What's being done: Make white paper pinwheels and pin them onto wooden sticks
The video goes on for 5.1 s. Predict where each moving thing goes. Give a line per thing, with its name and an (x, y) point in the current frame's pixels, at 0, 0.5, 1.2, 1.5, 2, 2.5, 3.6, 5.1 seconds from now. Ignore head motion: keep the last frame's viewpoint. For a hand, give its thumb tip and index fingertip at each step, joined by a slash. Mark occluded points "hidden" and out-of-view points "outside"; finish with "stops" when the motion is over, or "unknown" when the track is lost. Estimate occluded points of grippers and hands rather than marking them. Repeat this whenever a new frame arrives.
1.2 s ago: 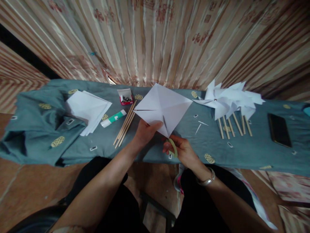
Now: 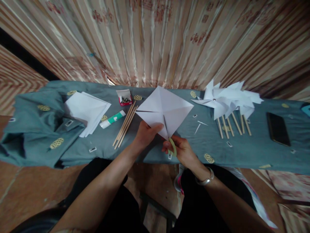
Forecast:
white paper square with diagonal slits: (163, 111) (162, 110) (162, 111) (150, 105) (168, 128) (182, 112) (151, 101) (151, 103)
scissors with light green handles: (170, 138) (169, 138) (168, 139) (167, 148) (207, 124) (214, 118) (167, 146) (166, 145)
left hand: (164, 126)/(161, 128) (163, 125)/(161, 126) (163, 124)/(161, 125) (153, 118)/(151, 113) (156, 136)/(152, 140) (144, 114)/(158, 117) (143, 106)/(141, 101) (144, 108)/(142, 103)
right hand: (162, 142)/(163, 146) (162, 142)/(162, 145) (162, 142)/(161, 145) (162, 157)/(161, 154) (201, 128)/(194, 125) (198, 117)/(203, 119) (161, 155)/(158, 152) (159, 156)/(159, 151)

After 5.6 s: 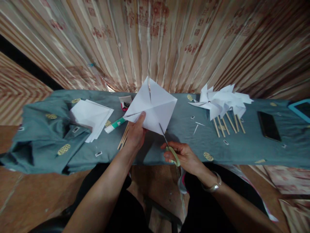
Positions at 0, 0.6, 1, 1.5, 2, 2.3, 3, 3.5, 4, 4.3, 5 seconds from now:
white paper square with diagonal slits: (152, 107) (151, 107) (153, 108) (158, 112) (157, 112) (159, 112) (161, 114) stops
left hand: (147, 111)/(143, 108) (154, 117)/(146, 108) (155, 119)/(148, 110) (161, 123)/(154, 113) (161, 122)/(153, 112) (161, 123)/(154, 113) (163, 125)/(156, 119) (164, 125)/(157, 116) (163, 126)/(158, 118) (164, 125)/(157, 118) (163, 125)/(157, 115)
right hand: (162, 155)/(161, 151) (161, 156)/(161, 152) (162, 154)/(161, 151) (163, 150)/(161, 149) (162, 151)/(162, 149) (163, 150)/(164, 150) (163, 149)/(162, 142) (168, 147)/(164, 146) (165, 148)/(163, 145) (163, 149)/(164, 145) (163, 150)/(164, 146)

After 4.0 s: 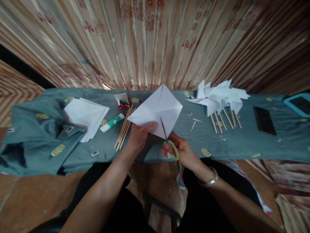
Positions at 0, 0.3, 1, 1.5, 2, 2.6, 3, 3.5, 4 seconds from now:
white paper square with diagonal slits: (158, 111) (157, 111) (157, 112) (157, 111) (159, 113) (158, 115) (150, 115) (157, 122) (166, 126)
scissors with light green handles: (168, 141) (167, 141) (167, 141) (167, 140) (168, 140) (168, 140) (165, 147) (201, 121) (194, 123)
left hand: (159, 123)/(154, 116) (160, 123)/(153, 115) (159, 122)/(153, 113) (160, 123)/(154, 113) (161, 124)/(155, 115) (160, 124)/(154, 116) (152, 119)/(145, 111) (156, 129)/(150, 119) (151, 121)/(158, 124)
right hand: (161, 146)/(160, 143) (160, 147)/(161, 143) (159, 148)/(161, 143) (161, 145)/(160, 142) (161, 145)/(161, 140) (159, 147)/(161, 141) (160, 154)/(157, 148) (186, 128)/(191, 119) (181, 128)/(184, 124)

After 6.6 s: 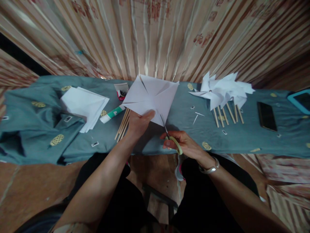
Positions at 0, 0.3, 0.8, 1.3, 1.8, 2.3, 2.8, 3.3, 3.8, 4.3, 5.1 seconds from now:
white paper square with diagonal slits: (151, 98) (151, 99) (150, 98) (152, 99) (152, 100) (155, 103) (156, 104) (156, 104) (158, 105) stops
left hand: (156, 110)/(148, 99) (156, 111)/(149, 101) (155, 110)/(147, 102) (157, 112)/(150, 106) (157, 112)/(150, 108) (160, 115)/(154, 106) (159, 117)/(154, 109) (159, 116)/(155, 110) (160, 118)/(156, 113) stops

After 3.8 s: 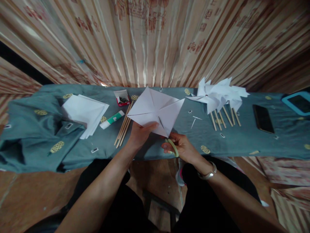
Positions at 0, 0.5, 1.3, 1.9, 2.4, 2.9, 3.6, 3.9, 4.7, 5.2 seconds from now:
white paper square with diagonal slits: (156, 111) (157, 112) (157, 112) (157, 112) (153, 111) (155, 115) (163, 125) (159, 125) (161, 125) (159, 127)
scissors with light green handles: (169, 139) (169, 139) (169, 138) (169, 138) (168, 141) (193, 127) (193, 125) stops
left hand: (159, 123)/(154, 119) (160, 124)/(155, 120) (160, 124)/(156, 120) (160, 124)/(155, 119) (157, 122)/(151, 115) (159, 125)/(153, 117) (155, 133)/(161, 127) (161, 139)/(164, 130) (160, 139)/(163, 132) (155, 135)/(158, 126)
right hand: (160, 147)/(163, 145) (159, 146)/(162, 144) (159, 145)/(164, 145) (159, 145)/(163, 144) (160, 149)/(163, 149) (190, 134)/(198, 126) (175, 123)/(179, 112) (165, 124)/(166, 113) (184, 118)/(185, 106) (167, 120)/(161, 115)

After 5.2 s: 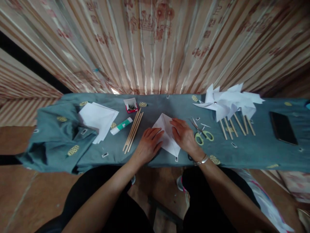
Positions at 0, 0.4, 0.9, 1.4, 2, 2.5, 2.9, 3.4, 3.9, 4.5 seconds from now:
green and white glue stick: (124, 124) (125, 124) (140, 125) (178, 119) (185, 121) (179, 126) (176, 127) (174, 127) (172, 128) (174, 130)
white glue stick cap: (114, 131) (118, 130) (122, 128) (126, 127) (119, 134) stops
left hand: (162, 142)/(165, 133) (124, 128)/(121, 118) (137, 132)/(137, 127) (133, 128)/(133, 123) (160, 140)/(163, 135) (174, 155)/(174, 140) stops
right hand: (173, 128)/(168, 123) (167, 126)/(162, 121) (154, 135)/(153, 127) (182, 113)/(179, 119) (177, 123)/(182, 124) (173, 129)/(175, 126) (170, 130)/(172, 127) (169, 131)/(171, 128) (168, 133)/(169, 129) (169, 135)/(170, 131)

